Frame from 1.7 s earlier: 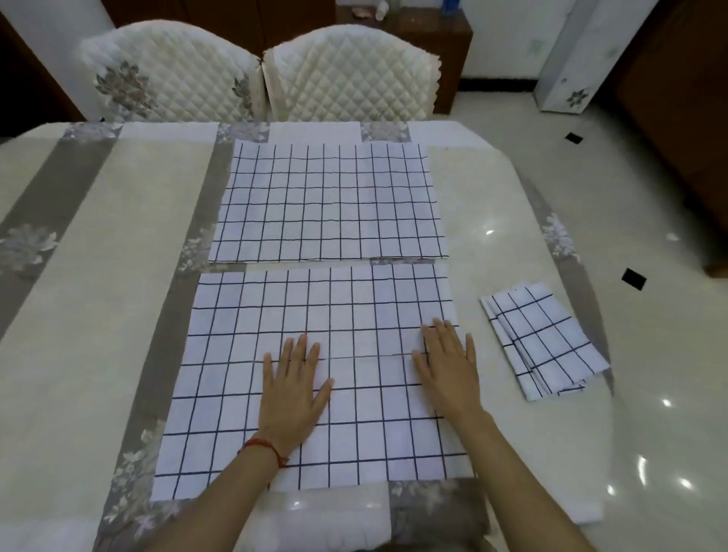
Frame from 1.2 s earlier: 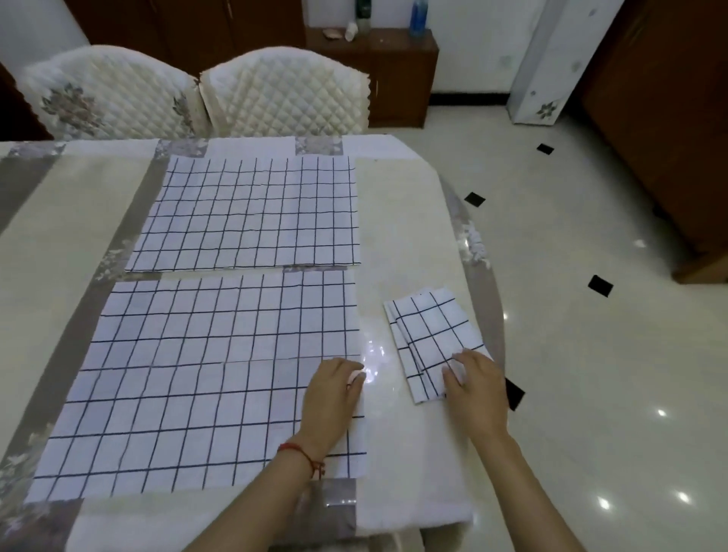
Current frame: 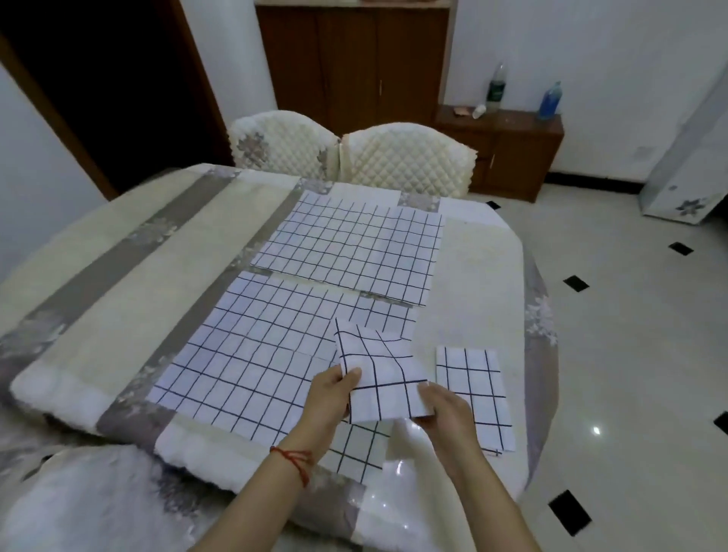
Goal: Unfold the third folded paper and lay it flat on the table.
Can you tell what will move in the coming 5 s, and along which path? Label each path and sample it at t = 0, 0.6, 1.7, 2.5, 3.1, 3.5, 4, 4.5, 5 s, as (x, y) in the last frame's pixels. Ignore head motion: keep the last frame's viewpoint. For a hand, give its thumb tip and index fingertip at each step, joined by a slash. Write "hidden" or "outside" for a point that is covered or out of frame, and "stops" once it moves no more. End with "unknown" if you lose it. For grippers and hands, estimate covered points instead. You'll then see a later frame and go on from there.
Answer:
white grid-patterned paper: (381, 373) (70, 431) outside outside outside outside outside outside outside
left hand: (358, 370)/(366, 374) (133, 454)/(90, 430) unknown
right hand: (417, 386)/(405, 389) (84, 414)/(131, 418) outside outside outside outside outside outside outside

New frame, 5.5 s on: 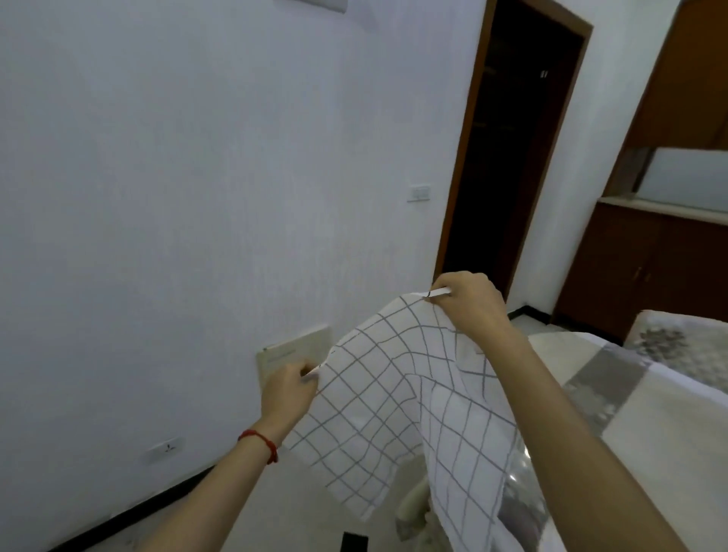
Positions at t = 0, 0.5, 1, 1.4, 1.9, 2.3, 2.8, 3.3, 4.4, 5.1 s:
white grid-patterned paper: (409, 404) (552, 353) (696, 374) (631, 405) (602, 457) (598, 464) (596, 465) (598, 473) (601, 492) (601, 492)
left hand: (312, 372)/(316, 382) (468, 279)/(473, 288) (569, 312)/(582, 307) (519, 378)/(541, 379) (484, 443)/(506, 434) (476, 432)/(499, 430) (461, 438)/(486, 437) (468, 438)/(495, 436) (604, 487)/(603, 465) (606, 483)/(599, 467)
right hand: (430, 289)/(429, 295) (670, 298)/(648, 290) outside outside outside outside outside outside (642, 508)/(661, 495) (691, 498)/(710, 493)

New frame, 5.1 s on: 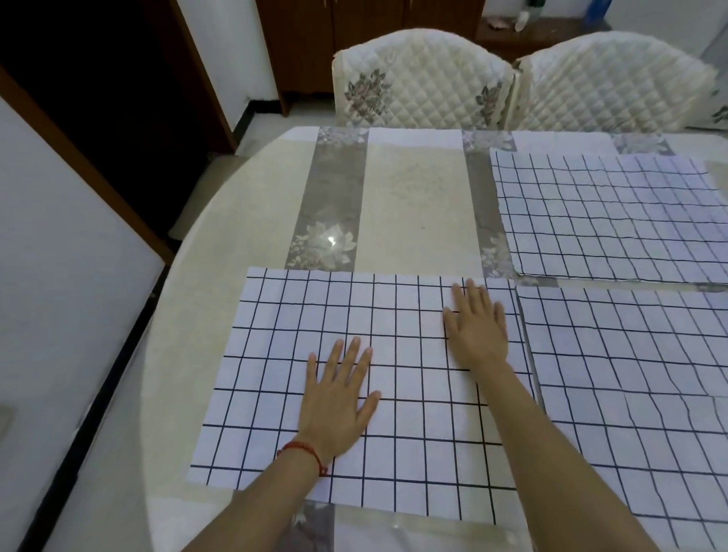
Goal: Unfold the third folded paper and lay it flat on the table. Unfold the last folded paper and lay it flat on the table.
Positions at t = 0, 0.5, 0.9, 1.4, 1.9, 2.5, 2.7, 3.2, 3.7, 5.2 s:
left hand: (376, 383)/(363, 349) (375, 388)/(363, 348) (376, 388)/(363, 346) (380, 399)/(367, 356) outside/(453, 532) unknown
right hand: (448, 308)/(459, 283) (425, 361)/(438, 327) (415, 389)/(430, 352) (460, 418)/(470, 379) outside unknown

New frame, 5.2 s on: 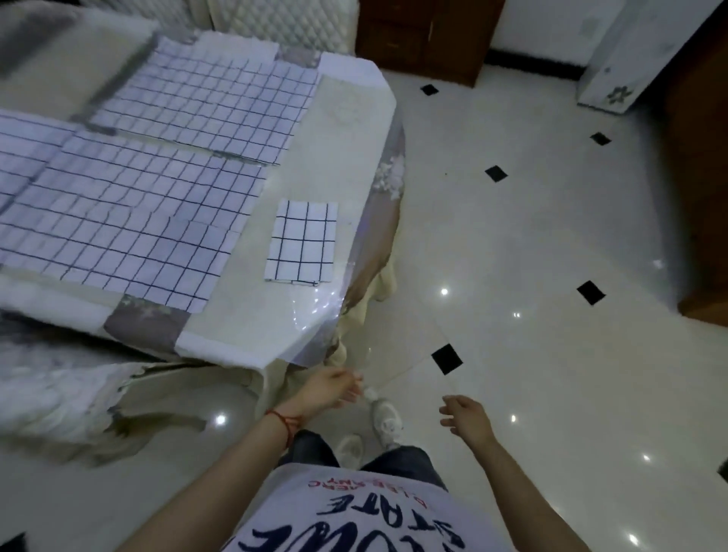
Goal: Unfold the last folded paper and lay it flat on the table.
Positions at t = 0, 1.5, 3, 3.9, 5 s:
white grid-patterned paper: (303, 241) (381, 260) (596, 178) (509, 65) outside
left hand: (359, 374)/(364, 384) (335, 276)/(332, 266) (611, 145)/(619, 154) (482, 46)/(492, 43) outside
right hand: (446, 400)/(440, 402) (397, 261)/(396, 264) (655, 162)/(656, 158) (553, 35)/(556, 34) outside

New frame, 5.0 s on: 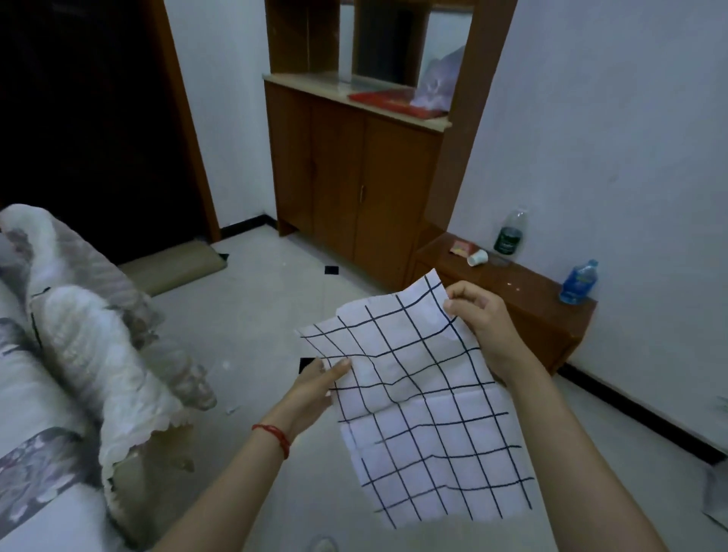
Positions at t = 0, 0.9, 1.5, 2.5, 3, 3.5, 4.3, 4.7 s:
white grid-patterned paper: (427, 398) (322, 208) (255, 180) (111, 144) outside outside outside outside
left hand: (351, 359)/(350, 356) (319, 191)/(328, 194) (236, 157)/(243, 164) (69, 134)/(85, 129) outside outside outside outside
right hand: (439, 305)/(440, 307) (328, 195)/(326, 193) (238, 165)/(237, 165) (89, 125)/(106, 131) outside outside outside outside

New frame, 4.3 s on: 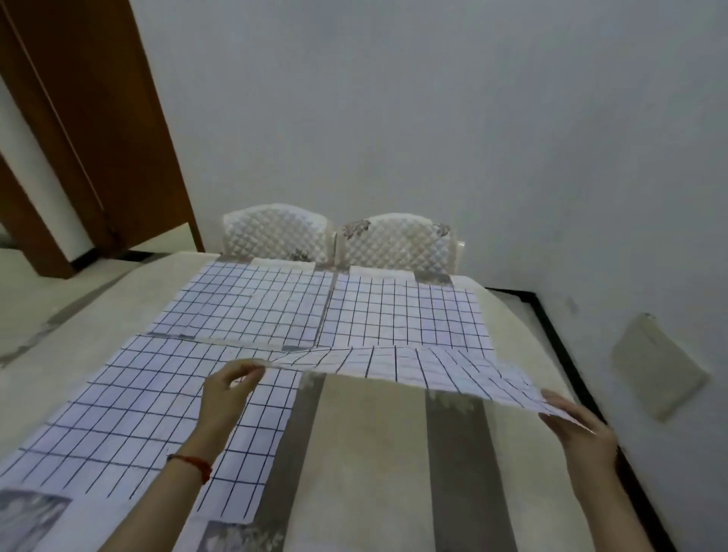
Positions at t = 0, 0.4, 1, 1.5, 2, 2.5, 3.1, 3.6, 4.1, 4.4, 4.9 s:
white grid-patterned paper: (409, 370) (403, 429) (398, 441) (404, 444) stops
left hand: (263, 370)/(270, 366) (269, 459)/(285, 457) (282, 489)/(286, 484) (281, 492)/(285, 491) (311, 475)/(301, 454) (414, 444)/(407, 414) (412, 444)/(396, 429) (411, 447)/(396, 435) (413, 449)/(401, 417) (408, 452)/(396, 417) (393, 424)/(373, 399)
right hand: (541, 419)/(541, 401) (525, 497)/(517, 475) (523, 504)/(523, 494) (529, 506)/(532, 497) (506, 484)/(515, 470) (424, 442)/(428, 415) (400, 423)/(398, 400) (410, 431)/(411, 406) (462, 442)/(476, 426) (432, 447)/(441, 421) (431, 446)/(440, 420)

